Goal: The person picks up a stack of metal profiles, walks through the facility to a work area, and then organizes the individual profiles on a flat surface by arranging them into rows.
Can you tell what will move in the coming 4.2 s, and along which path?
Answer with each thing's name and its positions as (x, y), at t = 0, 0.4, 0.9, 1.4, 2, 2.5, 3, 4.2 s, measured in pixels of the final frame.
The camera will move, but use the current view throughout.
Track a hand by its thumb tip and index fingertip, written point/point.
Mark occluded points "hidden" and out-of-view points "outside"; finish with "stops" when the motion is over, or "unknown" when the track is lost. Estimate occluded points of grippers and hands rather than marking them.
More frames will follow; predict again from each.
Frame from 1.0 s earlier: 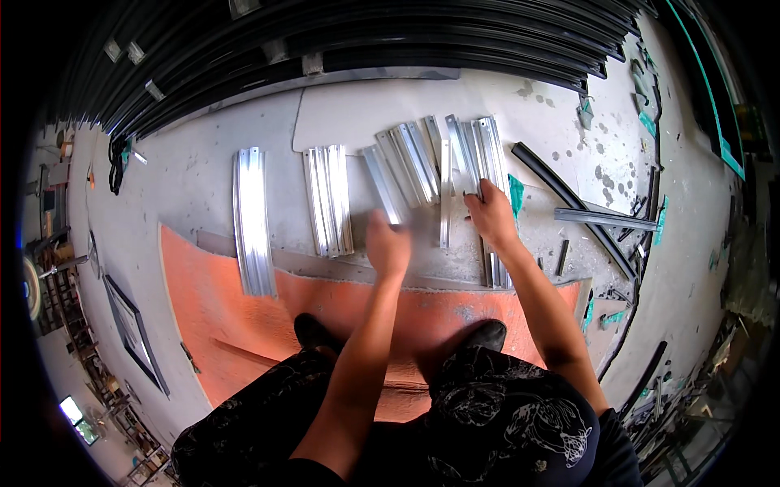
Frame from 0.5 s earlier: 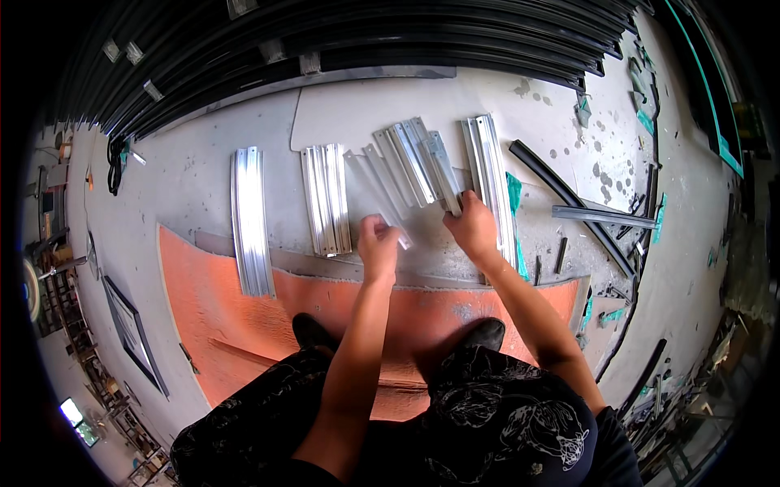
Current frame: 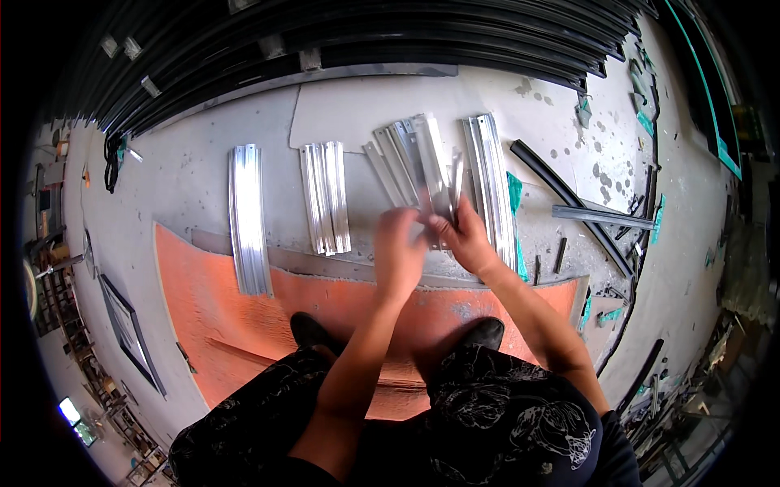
short silver metal profile: (429, 177) (405, 189) (430, 243) (405, 249) (404, 252) (382, 220) (312, 190) (310, 183)
silver metal profile: (455, 185) (440, 209) (441, 245) (412, 249) (410, 252) (416, 252) (421, 253) (484, 185)
left hand: (423, 228)/(417, 214) (418, 233)/(376, 175) (460, 258)/(447, 224) (435, 243)/(426, 239) (434, 241)/(425, 240) (399, 215)/(393, 211) (320, 185)/(303, 182) (348, 182)/(305, 160)
right hand: (429, 218)/(436, 200) (415, 238)/(423, 216) (414, 250)/(408, 226) (406, 249)/(405, 243) (400, 252)/(394, 237) (388, 267)/(389, 245) (406, 254)/(406, 240) (472, 204)/(495, 171)

